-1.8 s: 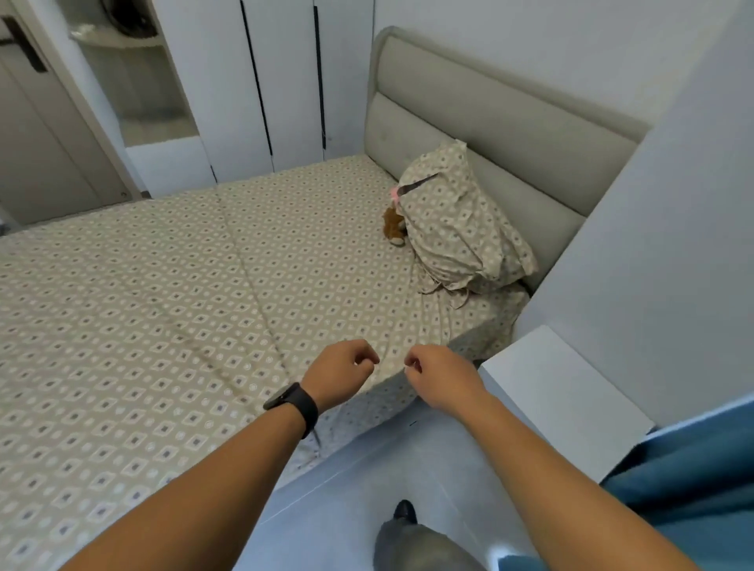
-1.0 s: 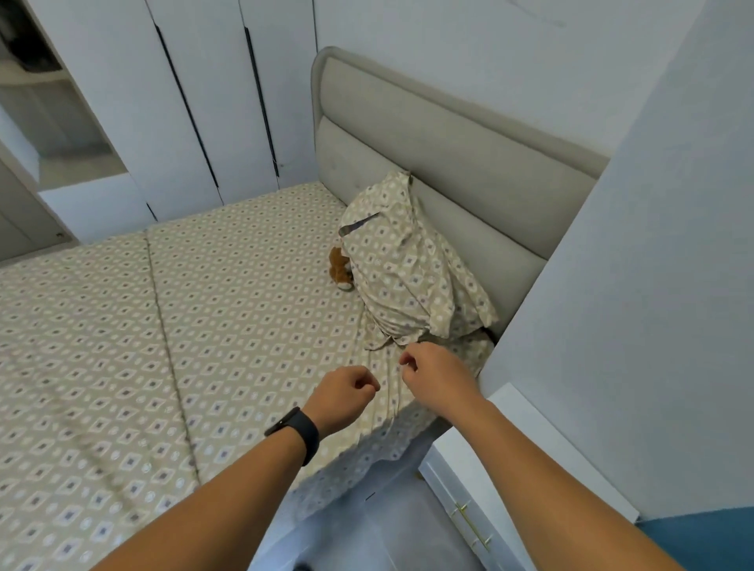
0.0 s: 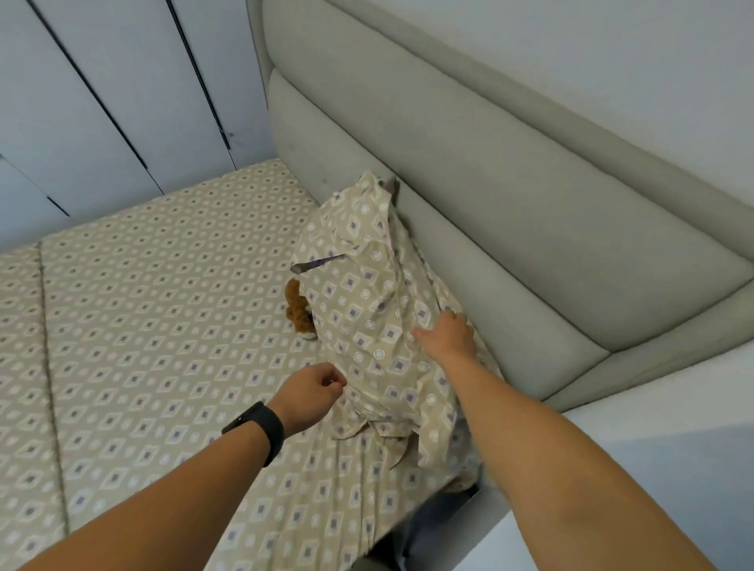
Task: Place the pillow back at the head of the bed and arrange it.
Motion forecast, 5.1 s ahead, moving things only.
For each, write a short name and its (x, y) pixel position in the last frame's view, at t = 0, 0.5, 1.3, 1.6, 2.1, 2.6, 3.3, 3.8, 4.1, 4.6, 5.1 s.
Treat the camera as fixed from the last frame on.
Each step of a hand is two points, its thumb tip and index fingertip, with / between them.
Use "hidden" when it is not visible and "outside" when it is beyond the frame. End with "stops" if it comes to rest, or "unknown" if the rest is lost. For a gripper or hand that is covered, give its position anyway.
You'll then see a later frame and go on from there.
beige patterned pillow: (377, 316) (362, 330) (152, 450) (130, 456) stops
left hand: (336, 384)/(343, 388) (319, 347)/(324, 349) (65, 457)/(63, 418) (203, 513)/(211, 484) (365, 445)/(359, 448) (396, 480)/(397, 478) (428, 470)/(427, 463) (432, 447)/(440, 390) stops
right hand: (411, 327)/(446, 316) (395, 305)/(404, 312) (182, 408)/(204, 389) (288, 497)/(298, 478) (429, 423)/(429, 424) (443, 451)/(437, 450) (466, 418)/(473, 415) (491, 410)/(500, 411) (491, 408)/(503, 411) (472, 397)/(491, 394) (463, 400)/(485, 398)

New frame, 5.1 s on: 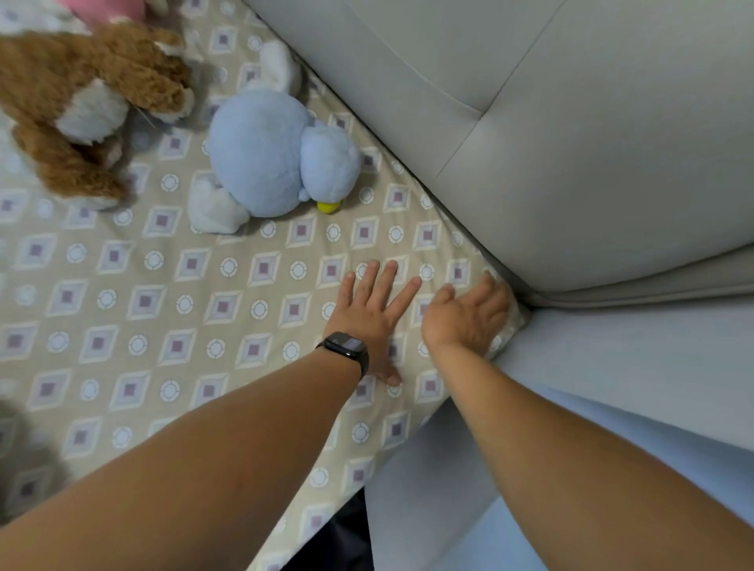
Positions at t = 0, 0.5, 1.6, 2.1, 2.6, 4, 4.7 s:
brown plush toy: (88, 104) (88, 104) (125, 96) (153, 226) outside outside hidden
light blue plush toy: (269, 153) (269, 153) (289, 156) (279, 175) outside outside outside
left hand: (399, 378)/(412, 271) (401, 376)/(400, 288) (117, 116)/(66, 28) (136, 226)/(103, 189) outside outside unknown
right hand: (454, 288)/(494, 280) (456, 288)/(496, 277) (236, 188)/(221, 110) (224, 184)/(223, 128) outside outside unknown

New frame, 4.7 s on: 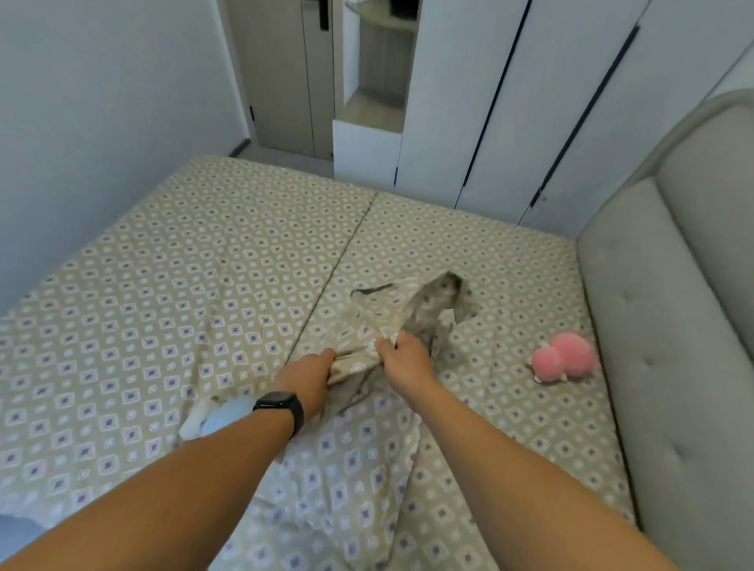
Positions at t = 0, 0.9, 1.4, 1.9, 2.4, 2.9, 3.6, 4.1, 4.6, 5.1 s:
beige patterned pillow: (359, 371) (667, 480) (649, 536) (646, 528) (637, 490) stops
beige patterned pillow: (348, 494) (348, 494) (348, 494) (348, 494) (348, 494) (348, 494) (357, 406) (357, 488) outside hidden
left hand: (324, 371)/(334, 359) (653, 399)/(655, 314) (695, 501)/(697, 466) (641, 487)/(652, 466) (544, 445)/(545, 425) (370, 476)/(368, 455) (300, 502)/(307, 455) (331, 488)/(324, 421) (319, 553)/(294, 552) outside
right hand: (380, 331)/(383, 346) outside (713, 514)/(703, 504) (740, 547)/(751, 548) (609, 442)/(632, 409) (432, 469)/(433, 471) (377, 424)/(383, 422) (406, 414)/(402, 413) (494, 492)/(477, 494) outside

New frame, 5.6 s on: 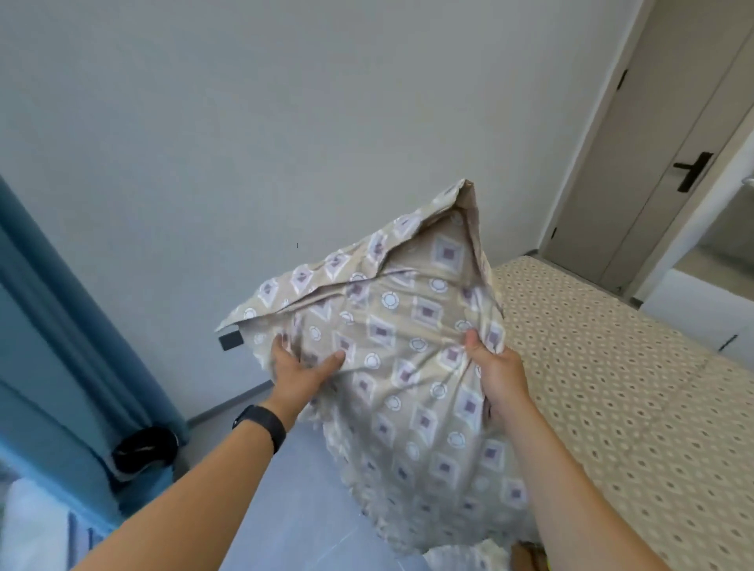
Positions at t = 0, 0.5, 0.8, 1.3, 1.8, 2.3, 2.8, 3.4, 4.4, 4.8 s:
beige patterned pillow: (401, 371) (324, 298) (325, 281) (407, 256) (447, 280) (449, 271) (491, 251) (530, 232) (605, 197) (616, 186)
left hand: (345, 351)/(286, 329) (290, 277)/(287, 283) (295, 239)/(299, 242) (380, 210)/(384, 214) (449, 231)/(455, 239) (462, 229)/(466, 241) (507, 216)/(510, 231) (548, 195)/(551, 208) (618, 163)/(621, 181) (634, 162)/(638, 171)
right hand: (462, 329)/(461, 346) (368, 240)/(358, 257) (351, 227)/(354, 242) (414, 219)/(423, 226) (444, 249)/(452, 261) (441, 241)/(448, 254) (490, 224)/(496, 237) (541, 207)/(547, 216) (614, 171)/(617, 180) (623, 168)/(620, 172)

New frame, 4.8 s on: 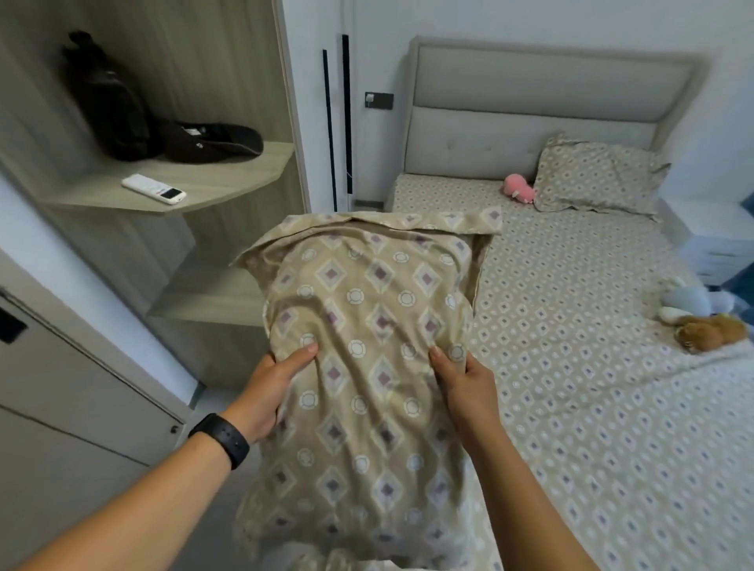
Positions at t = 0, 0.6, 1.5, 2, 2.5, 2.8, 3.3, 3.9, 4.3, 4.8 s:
beige patterned pillow: (365, 383) (309, 299) (376, 218) (444, 192) (456, 148) (451, 144) (441, 134) (449, 149) (440, 149) (440, 148)
left hand: (316, 345)/(318, 338) (277, 297)/(280, 274) (375, 186)/(380, 183) (451, 165)/(456, 162) (463, 127)/(469, 120) (457, 124)/(465, 115) (447, 117)/(455, 113) (453, 139)/(460, 135) (447, 148)/(458, 137) (483, 140)/(487, 144)
right hand: (434, 348)/(429, 357) (372, 297)/(372, 298) (430, 224)/(431, 234) (475, 199)/(476, 215) (481, 159)/(479, 171) (479, 154)/(481, 167) (466, 140)/(469, 149) (455, 161)/(452, 163) (461, 155)/(463, 162) (490, 129)/(490, 132)

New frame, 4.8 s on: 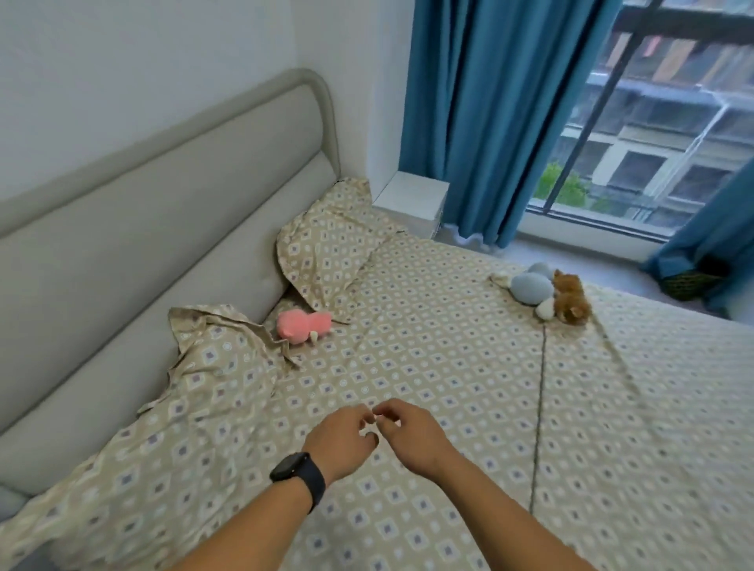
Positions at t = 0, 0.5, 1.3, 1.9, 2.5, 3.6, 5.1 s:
beige patterned pillow: (165, 441) (165, 441) (191, 426) (212, 416) (216, 414) (203, 415) (203, 415)
pink plush bear: (303, 326) (303, 326) (303, 326) (303, 326) (302, 316) (321, 371) (385, 429)
left hand: (375, 434)/(377, 422) (390, 490)/(380, 474) (239, 390)/(232, 353) (228, 379)/(224, 344) (258, 381)/(268, 371) (303, 373)/(302, 345) (512, 411)/(487, 402)
right hand: (381, 416)/(370, 411) (439, 476)/(430, 462) (272, 364)/(279, 347) (273, 356)/(275, 344) (304, 338)/(284, 311) (336, 355)/(314, 357) (529, 387)/(521, 393)

